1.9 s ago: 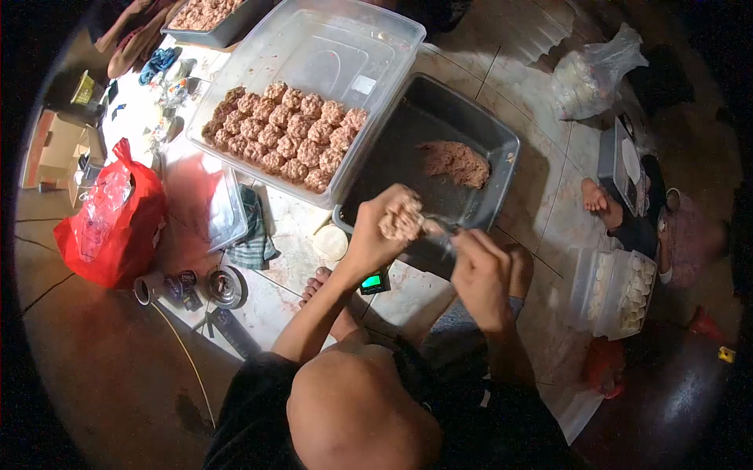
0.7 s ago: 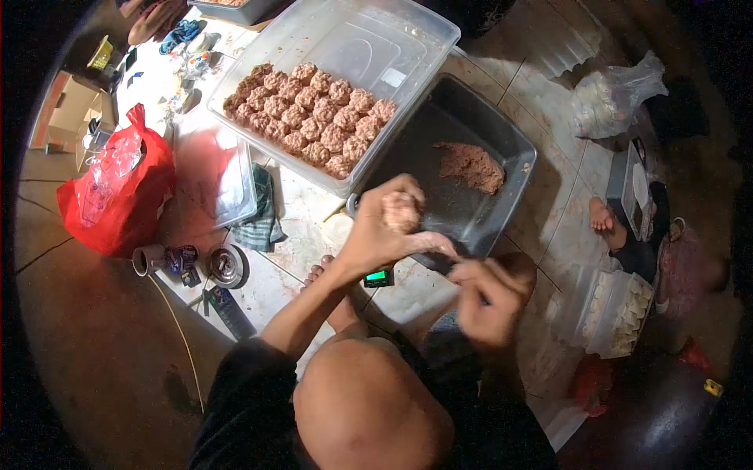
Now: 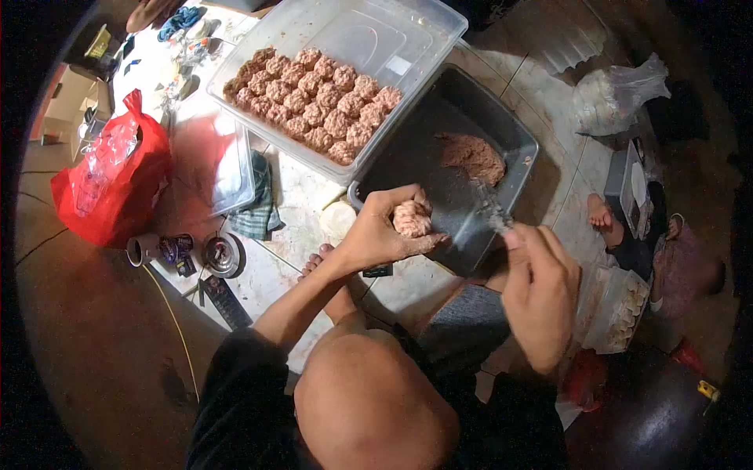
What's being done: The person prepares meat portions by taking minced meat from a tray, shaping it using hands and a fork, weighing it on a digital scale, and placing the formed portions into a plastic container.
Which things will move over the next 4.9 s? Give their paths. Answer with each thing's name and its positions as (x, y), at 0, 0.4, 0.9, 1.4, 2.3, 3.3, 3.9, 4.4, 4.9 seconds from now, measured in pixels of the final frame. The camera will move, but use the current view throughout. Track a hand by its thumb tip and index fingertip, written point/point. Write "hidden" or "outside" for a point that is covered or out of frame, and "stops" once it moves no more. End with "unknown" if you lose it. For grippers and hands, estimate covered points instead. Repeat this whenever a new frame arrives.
metal fork with blue handle: (499, 221) (502, 214) (494, 174) (440, 212) (440, 212) (469, 177) (418, 186) (437, 212) (437, 223)
meat dumpling in round wrapper: (411, 219) (414, 216) (403, 206) (406, 223) hidden (291, 49) stops
meat dumpling in round wrapper: hidden hidden hidden hidden hidden (382, 237) (381, 224) (407, 186) (412, 197)
left hand: (440, 242)/(427, 224) (429, 230)/(416, 216) (425, 229)/(409, 210) (436, 235)/(412, 227) (331, 198)/(323, 183) (384, 216)/(399, 213) (369, 197)/(394, 200) (378, 158)/(417, 163) (379, 165)/(426, 176)
right hand: (497, 250)/(494, 241) (514, 237)/(511, 230) (500, 193)/(500, 195) (442, 237)/(440, 191) (237, 48)/(290, 54) (462, 196)/(464, 195) (417, 192)/(408, 189) (447, 228)/(445, 230) (446, 240)/(447, 248)

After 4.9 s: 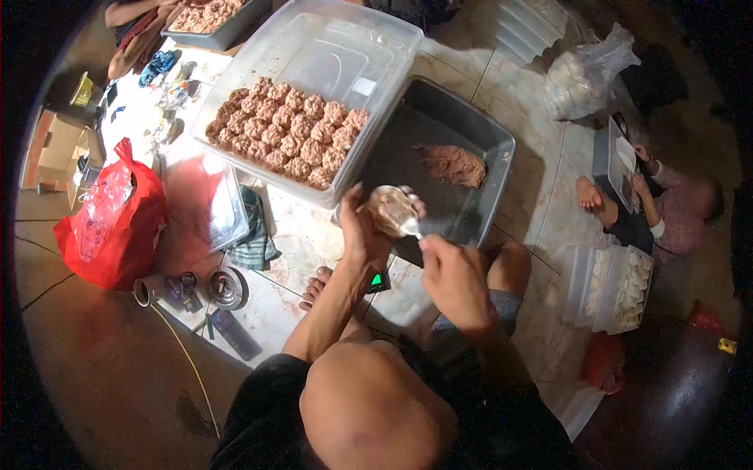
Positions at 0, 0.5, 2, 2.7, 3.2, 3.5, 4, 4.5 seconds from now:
metal fork with blue handle: (415, 231) (418, 217) (404, 188) (452, 218) (438, 241) (428, 256) (421, 249) (457, 222)
meat dumpling in round wrapper: (392, 210) (382, 242) (330, 226) (373, 234) (380, 233) (356, 234) (381, 217) (356, 217)
left hand: (356, 185)/(403, 188) (361, 207)/(393, 218) (357, 224)/(344, 226) (403, 236)/(378, 217) (430, 258)/(395, 228) (400, 237)/(367, 201) (421, 230)/(393, 212) (399, 227)/(368, 221)
right hand: (428, 246)/(431, 254) (410, 234)/(422, 214) (412, 194)/(413, 193) (450, 241)/(446, 231) (437, 277)/(432, 273) (446, 264)/(443, 256) (438, 260)/(434, 258) (470, 243)/(466, 240)

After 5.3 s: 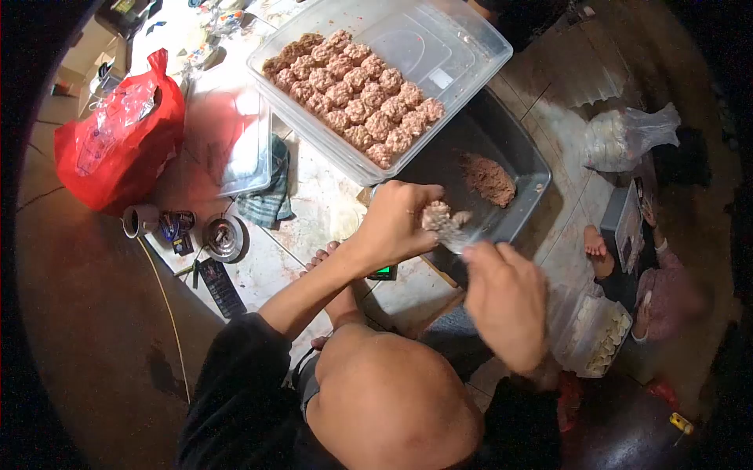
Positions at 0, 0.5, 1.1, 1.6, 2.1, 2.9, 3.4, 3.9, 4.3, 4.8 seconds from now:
metal fork with blue handle: (456, 243) (471, 208) (434, 223) (434, 223) (434, 223) (475, 199) (465, 188) (473, 194) (412, 206) (470, 222)
meat dumpling in round wrapper: (437, 217) (393, 222) (403, 189) (367, 2) (326, 27) stops
meat dumpling in round wrapper: hidden hidden hidden hidden hidden (413, 246) (410, 232) (406, 232) (404, 234) (419, 210)
left hand: (441, 230)/(427, 215) (430, 237)/(395, 223) (445, 229)/(418, 174) (351, 225)/(344, 207) (348, 238)/(353, 217) (412, 224)/(423, 227) (414, 212)/(420, 218) (408, 211)/(417, 216) (404, 215)/(413, 219) (392, 182)/(424, 185)
right hand: (482, 263)/(480, 258) (481, 225)/(482, 231) (426, 226)/(432, 154) (344, 6)/outside (322, 18)/(344, 13) (467, 204)/(470, 200) (455, 196)/(454, 197) (463, 207)/(465, 201) (410, 217)/(410, 210) (458, 230)/(459, 234)

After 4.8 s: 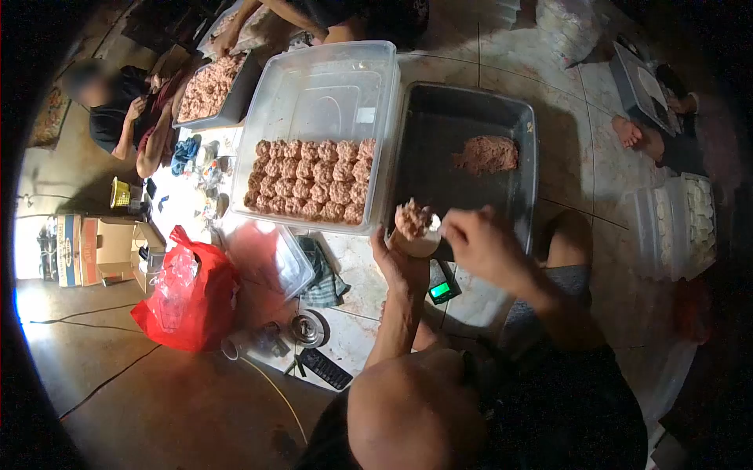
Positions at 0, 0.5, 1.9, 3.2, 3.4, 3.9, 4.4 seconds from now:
metal fork with blue handle: (437, 223) (448, 239) (489, 204) (444, 211) (452, 221) (472, 239) (472, 232)
meat dumpling in round wrapper: (416, 231) (406, 242) (407, 235) (443, 244) (448, 271) (440, 241) (411, 239)
left hand: (377, 226)/(411, 208) (368, 237)/(407, 219) (379, 224)/(402, 209) (404, 219)/(445, 215) (431, 259)/(448, 239) (454, 249)/(435, 219) (456, 247)/(413, 222)
right hand: (447, 231)/(454, 233) (455, 245)/(454, 237) (501, 210)/(499, 207) (447, 224)/(458, 219) (448, 243)/(460, 243) (480, 245)/(464, 233) (498, 249)/(489, 238)

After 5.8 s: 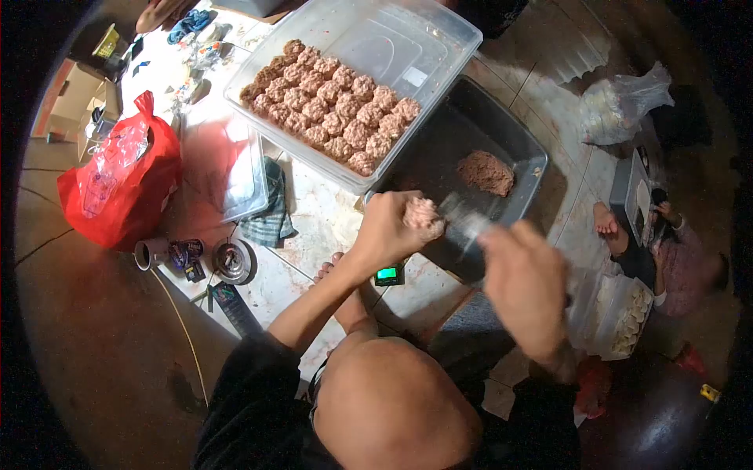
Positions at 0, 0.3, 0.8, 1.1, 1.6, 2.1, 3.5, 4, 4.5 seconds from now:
metal fork with blue handle: (473, 226) (449, 250) (462, 233) (503, 192) (443, 226) (415, 209) (434, 212) (474, 192) (417, 226)
meat dumpling in round wrapper: (420, 213) (428, 226) (436, 215) (441, 230) (382, 224) (484, 164) (416, 91) stops
left hand: (435, 229)/(425, 213) (448, 247)/(431, 232) (450, 193)/(440, 166) (461, 242)/(439, 219) (426, 226)/(408, 229) (372, 238)/(359, 213) (381, 201)/(393, 201) (382, 200)/(394, 200) (375, 201)/(390, 198)
right hand: (496, 244)/(492, 239) (470, 267)/(471, 264) (462, 258)/(471, 255) (519, 209)/(517, 209) (445, 218)/(453, 211) (466, 180)/(469, 144) (444, 218)/(445, 215) (470, 202)/(468, 201) (429, 228)/(414, 217)

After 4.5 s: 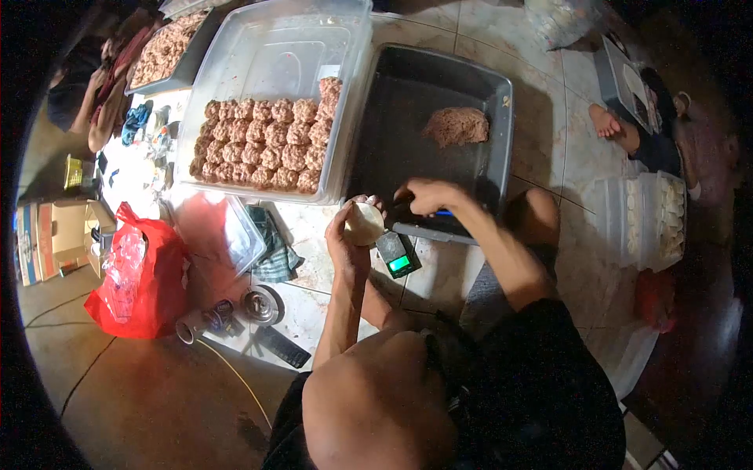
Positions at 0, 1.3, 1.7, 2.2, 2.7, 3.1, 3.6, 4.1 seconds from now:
metal fork with blue handle: (409, 207) (413, 206) (437, 183) (440, 228) (442, 236) (437, 234) (434, 227) (466, 199)
meat dumpling in round wrapper: (364, 223) (388, 203) (423, 237) (399, 214) (365, 199) (381, 219) (379, 213) (367, 198)
left hand: (346, 206)/(361, 196) (348, 170)/(402, 164) (378, 199)/(414, 186) (419, 218)/(404, 204) (427, 218)/(379, 170) (423, 220)/(398, 207) (427, 220)/(394, 209) (409, 205)/(374, 202)
right hand: (419, 205)/(403, 200) (423, 217)/(423, 209) (422, 203)/(432, 204) (443, 227)/(436, 225) (460, 234)/(452, 227) (447, 234)/(444, 233) (452, 237)/(443, 233) (473, 215)/(476, 214)

